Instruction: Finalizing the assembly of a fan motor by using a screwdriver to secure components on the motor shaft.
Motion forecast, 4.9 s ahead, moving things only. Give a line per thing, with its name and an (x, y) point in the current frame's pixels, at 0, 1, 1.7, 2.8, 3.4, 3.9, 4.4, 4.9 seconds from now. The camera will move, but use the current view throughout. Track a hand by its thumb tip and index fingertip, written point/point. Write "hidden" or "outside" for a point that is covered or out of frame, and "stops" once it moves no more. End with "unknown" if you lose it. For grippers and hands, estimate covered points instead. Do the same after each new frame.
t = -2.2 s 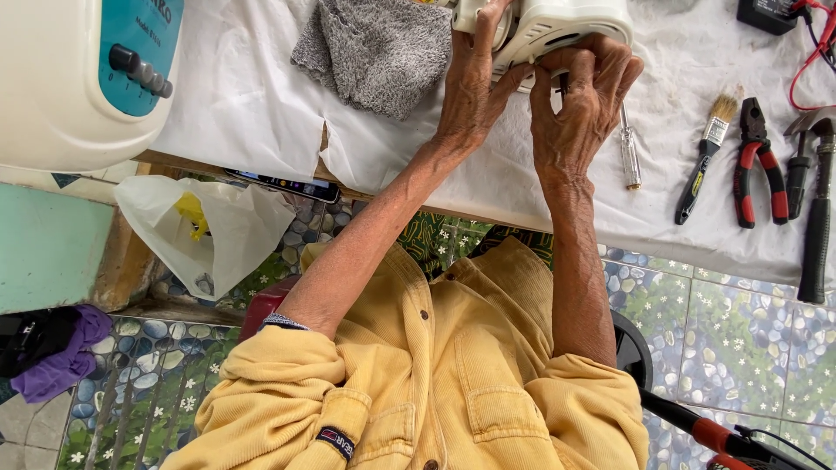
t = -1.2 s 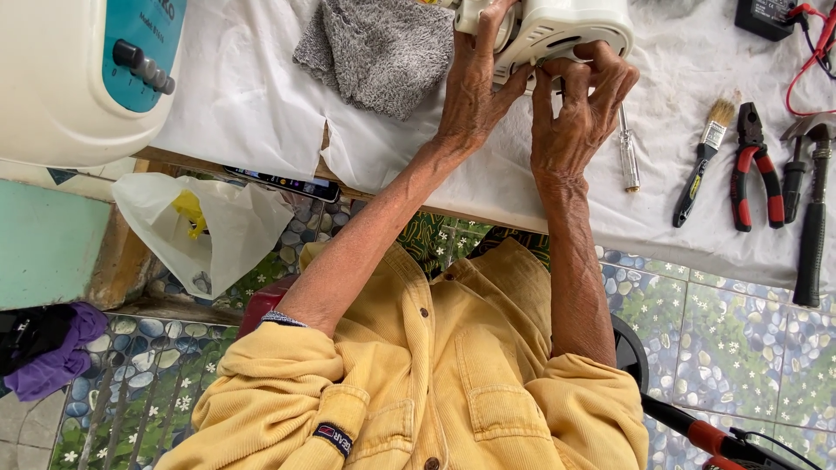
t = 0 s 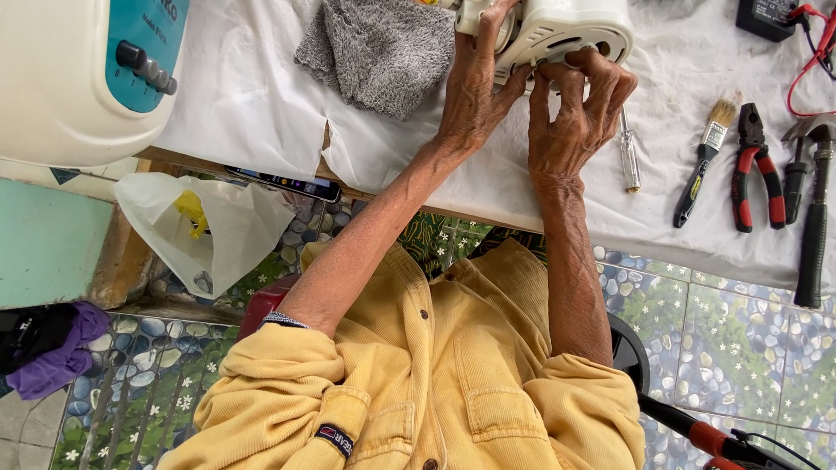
left hand: (522, 63)/(509, 3) (536, 61)/(506, 3) (540, 63)/(503, 3) (544, 67)/(496, 1) (540, 67)/outside (546, 67)/outside (544, 62)/outside (542, 61)/outside
right hand: (551, 62)/(549, 72) (546, 61)/(553, 67) (541, 59)/(568, 71) (546, 67)/(557, 72) stops

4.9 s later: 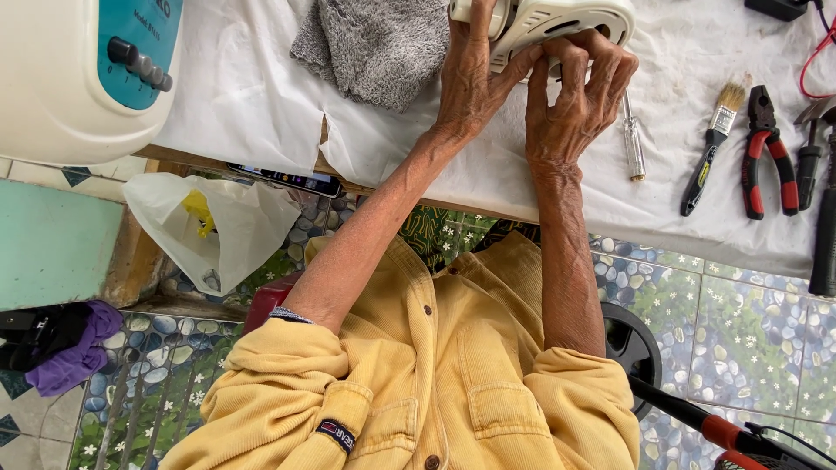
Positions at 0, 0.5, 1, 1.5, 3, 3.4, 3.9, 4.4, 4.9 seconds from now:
white fan motor housing: (570, 21) (575, 19) (575, 5) (577, 3) (570, 8) (564, 1) (558, 9) (558, 7) (558, 15)
small metal screw: hidden hidden (536, 64) hidden (541, 56) hidden hidden hidden (543, 47)
left hand: (541, 45)/outside (513, 37)/outside (526, 62)/(522, 52) (531, 65)/(535, 52) (524, 54)/(522, 57) (519, 52)/(519, 48) (506, 44)/(495, 59) (513, 48)/(486, 56) (528, 53)/(476, 4)
right hand: (559, 46)/(553, 49) (559, 55)/(562, 54) (557, 67)/(555, 63) (556, 65)/(546, 57) (545, 57)/(553, 62) (543, 45)/(544, 53) (528, 42)/(537, 50) (523, 52)/(537, 50) (527, 45)/(559, 50)

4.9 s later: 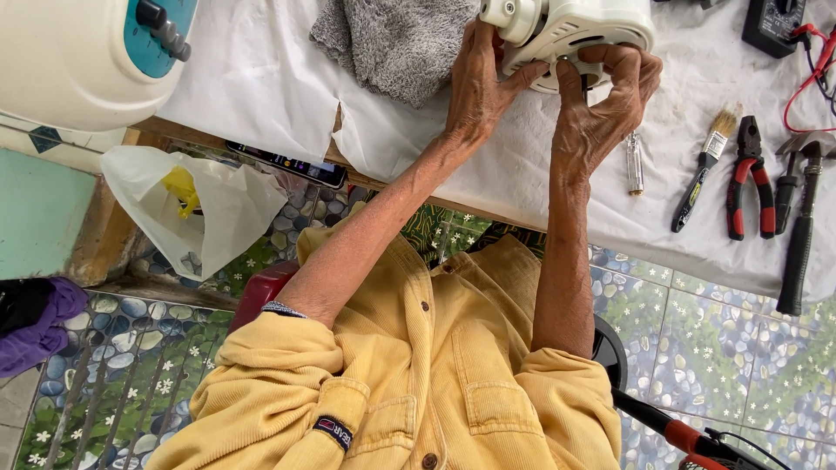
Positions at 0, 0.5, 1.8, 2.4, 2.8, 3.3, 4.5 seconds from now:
clear-handled screwdriver: (634, 150) (634, 150) (634, 150) (634, 150) (671, 154) (614, 139) (593, 128)
white fan motor housing: (587, 29) (588, 33) (590, 31) (586, 47) stops
right hand: (557, 55)/(587, 64) (557, 62)/(588, 68) (572, 63)/(581, 65) (705, 135)/(713, 133) (672, 157)/(676, 151) (607, 150)/(620, 129) (590, 140)/(596, 115)

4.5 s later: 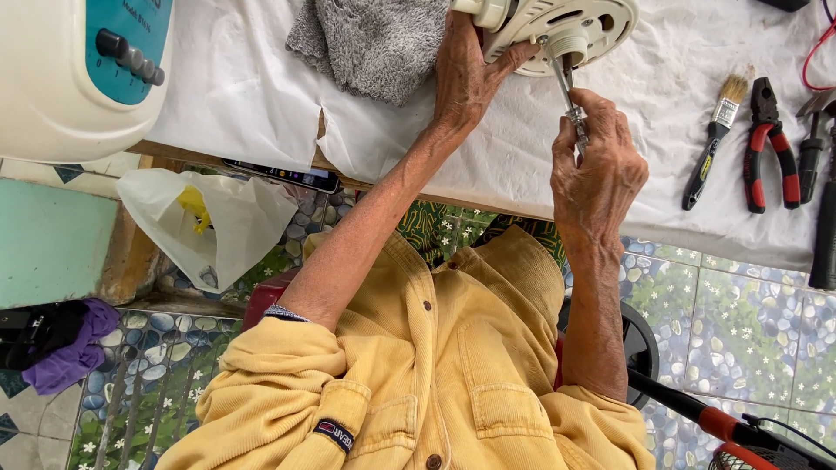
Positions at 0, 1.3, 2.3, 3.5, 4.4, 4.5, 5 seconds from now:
clear-handled screwdriver: (572, 110) (557, 109) (550, 114) (550, 112) (542, 109) (542, 107) (539, 122)
right hand: (572, 122)/(574, 95) (559, 122)/(564, 104) (540, 120)/(565, 98) (547, 121)/(556, 98) (552, 113)/(549, 96) (551, 112)/(552, 99) (544, 149)/(560, 96)

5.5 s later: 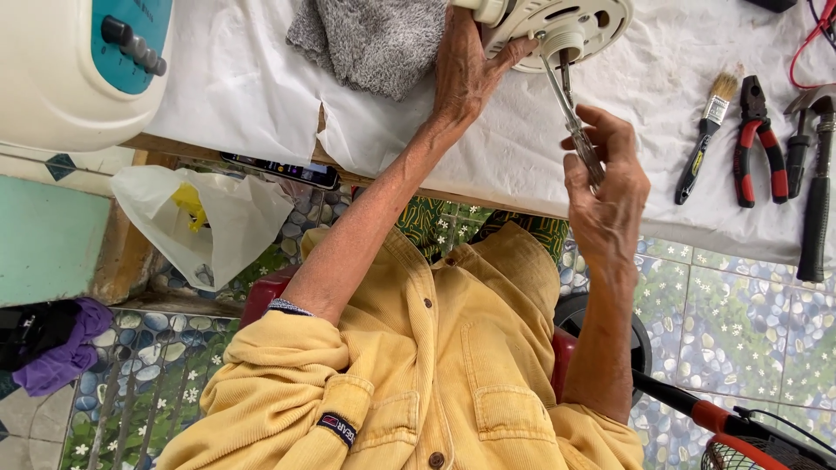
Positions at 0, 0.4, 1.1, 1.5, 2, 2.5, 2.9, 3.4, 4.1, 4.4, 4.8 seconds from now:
clear-handled screwdriver: (572, 123) (568, 108) (566, 104) (563, 104) (555, 105) stops
right hand: (574, 160)/(584, 111) (570, 140)/(574, 101) (571, 135)/(573, 94) (564, 126)/(573, 99) (564, 128)/(568, 109) (563, 114)/(562, 103) (565, 113)/(565, 104) (566, 99)/(564, 100) (556, 108)/(564, 95) (546, 143)/(573, 98) (558, 130)/(568, 107)

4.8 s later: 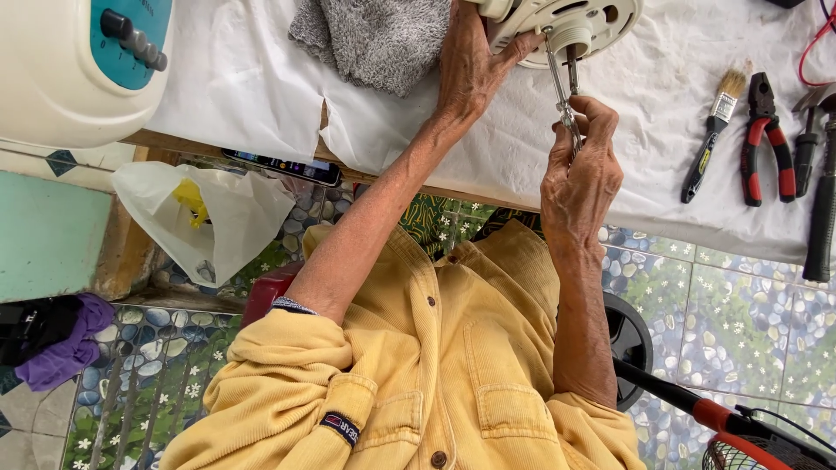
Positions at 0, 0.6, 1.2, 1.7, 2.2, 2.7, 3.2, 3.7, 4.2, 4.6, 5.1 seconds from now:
right hand: (566, 127)/(576, 105) (573, 140)/(577, 104) (573, 134)/(571, 98) (578, 120)/(579, 101) (561, 113)/(586, 93) (552, 123)/(586, 88) (577, 125)/(580, 104) (566, 119)/(572, 98) (569, 116)/(571, 95) (576, 109)/(584, 88) (565, 121)/(584, 106)

